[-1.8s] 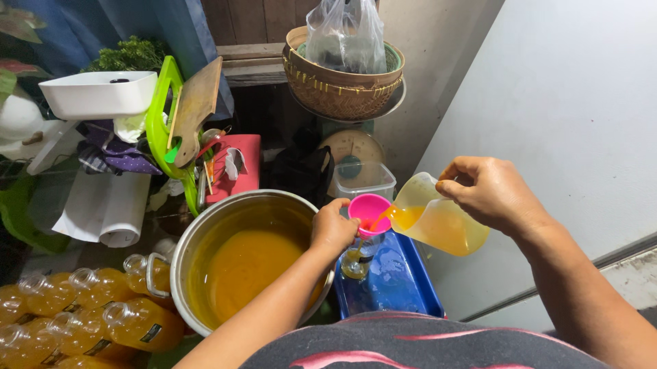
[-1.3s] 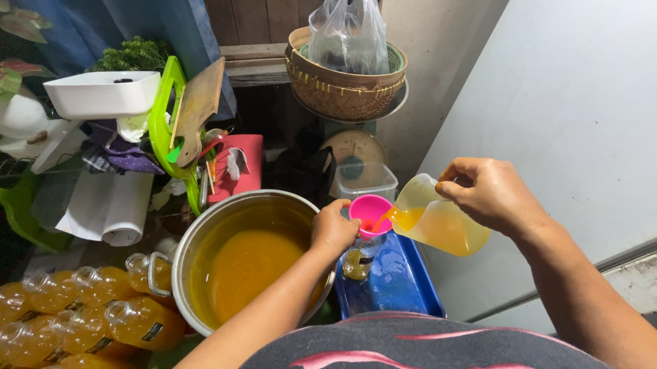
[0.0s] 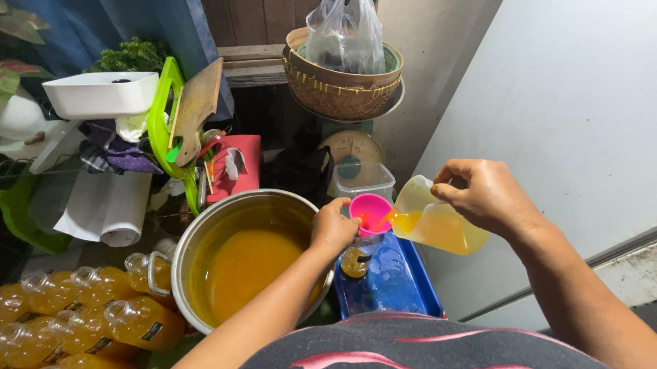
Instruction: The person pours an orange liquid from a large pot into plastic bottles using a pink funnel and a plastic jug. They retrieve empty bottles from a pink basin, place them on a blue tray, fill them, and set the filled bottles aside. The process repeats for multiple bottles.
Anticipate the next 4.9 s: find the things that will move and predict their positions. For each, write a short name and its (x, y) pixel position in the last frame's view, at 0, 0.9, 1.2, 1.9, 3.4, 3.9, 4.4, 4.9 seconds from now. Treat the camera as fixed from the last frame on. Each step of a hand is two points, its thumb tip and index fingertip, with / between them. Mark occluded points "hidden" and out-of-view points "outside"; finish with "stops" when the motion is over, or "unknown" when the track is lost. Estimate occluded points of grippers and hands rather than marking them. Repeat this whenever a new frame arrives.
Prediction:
translucent plastic jug: (438, 217) (440, 216) (440, 215) (437, 212) (429, 207) (421, 202) (413, 201) (419, 166)
left hand: (360, 220)/(353, 203) (359, 220)/(353, 202) (360, 220)/(354, 203) (360, 220)/(352, 203) (361, 219)/(353, 201) (361, 218)/(354, 200) (361, 218)/(354, 200) (352, 208)/(340, 198)
right hand: (435, 189)/(437, 186) (435, 189)/(436, 186) (435, 189)/(435, 184) (430, 188)/(431, 183) (421, 186)/(422, 179) (415, 186)/(414, 178) (408, 191)/(407, 184) (446, 138)/(439, 136)

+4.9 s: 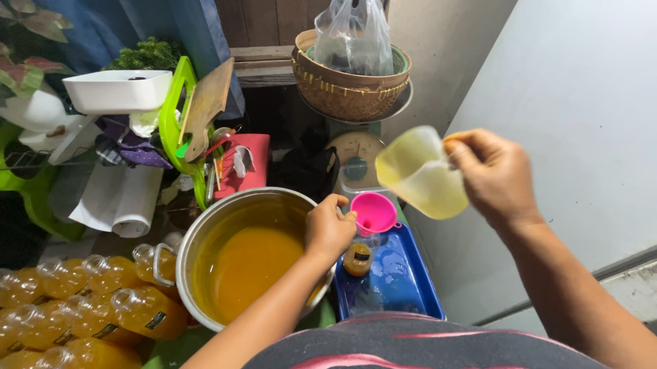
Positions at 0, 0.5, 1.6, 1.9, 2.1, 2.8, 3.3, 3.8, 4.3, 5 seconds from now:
translucent plastic jug: (422, 173) (294, 203) (239, 259) (236, 260) (237, 262) (245, 268) (274, 279) (283, 234) (301, 206) (310, 198)
left hand: (356, 213)/(345, 203) (314, 210)/(323, 222) (246, 287)/(252, 281) (245, 287)/(252, 282) (244, 289)/(252, 284) (251, 297)/(259, 289) (265, 274)/(269, 282) (272, 220)/(268, 236) (293, 185)/(290, 198) (309, 170)/(308, 173)
right hand: (450, 147)/(443, 145) (324, 227)/(322, 211) (306, 306)/(314, 297) (308, 306)/(316, 293) (307, 306)/(318, 292) (308, 305)/(317, 292) (381, 261)/(378, 265) (398, 220)/(394, 230) (398, 226)/(400, 225) (398, 224)/(400, 222)

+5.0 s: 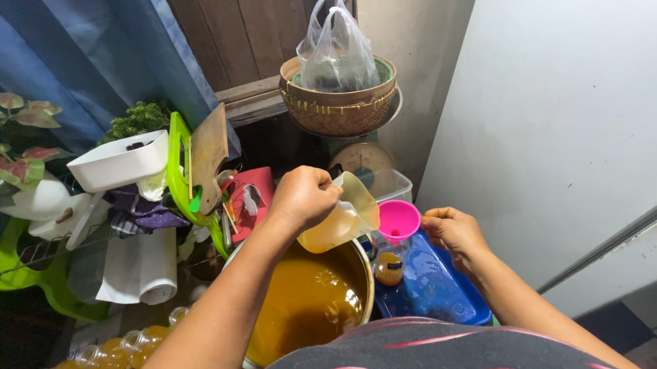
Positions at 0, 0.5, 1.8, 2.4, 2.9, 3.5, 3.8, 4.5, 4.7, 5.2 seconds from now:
translucent plastic jug: (341, 215) (347, 212) (355, 210) stops
left hand: (335, 189)/(332, 192) (347, 185)/(341, 188) (354, 186)/(354, 189) (359, 187)/(354, 190) (363, 188)/(358, 191) (362, 188)/(360, 190) stops

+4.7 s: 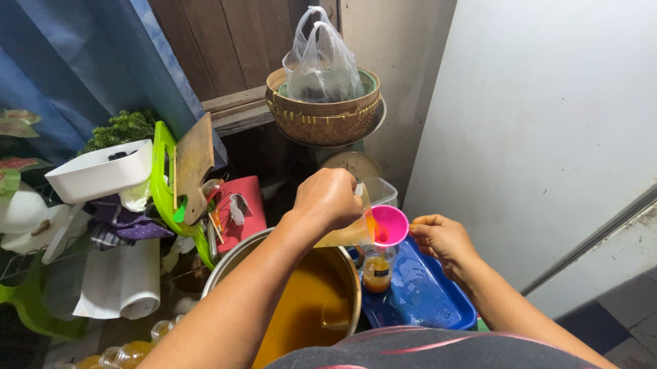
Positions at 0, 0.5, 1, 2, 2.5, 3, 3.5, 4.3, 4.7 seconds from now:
translucent plastic jug: (345, 220) (346, 222) (347, 223) (345, 221) (346, 221) (343, 217) (338, 205) (339, 208) (309, 229)
left hand: (349, 201)/(349, 201) (352, 200)/(351, 202) (358, 198)/(351, 203) (365, 201)/(359, 203) (366, 204)/(362, 204) (368, 208)/(363, 205) (378, 214)/(379, 208) (376, 221)/(375, 217) (300, 217)/(294, 224)
right hand: (411, 228)/(412, 225) (411, 228)/(413, 226) (412, 229)/(412, 227) (412, 229)/(413, 226) (411, 229)/(412, 226) (411, 228)/(412, 226) (412, 229)/(411, 226) (413, 229)/(413, 227) (382, 251)/(381, 247)

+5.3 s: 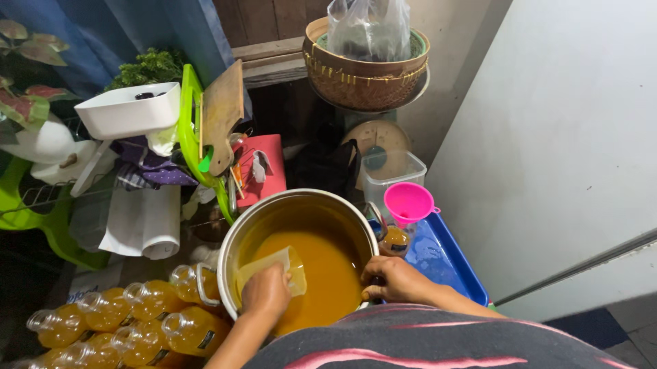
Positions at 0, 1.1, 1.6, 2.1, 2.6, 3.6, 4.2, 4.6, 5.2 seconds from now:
translucent plastic jug: (273, 274) (293, 285) (331, 256) (350, 209) (357, 185) (368, 184) stops
left hand: (288, 274)/(282, 280) (300, 284)/(297, 284) (321, 240)/(318, 250) (338, 186)/(333, 196) (356, 155)/(346, 161) (374, 154)/(364, 158) stops
right hand: (365, 297)/(365, 282) (365, 297)/(366, 282) (415, 250)/(411, 248) (442, 196)/(440, 204) (436, 208)/(433, 207) stops

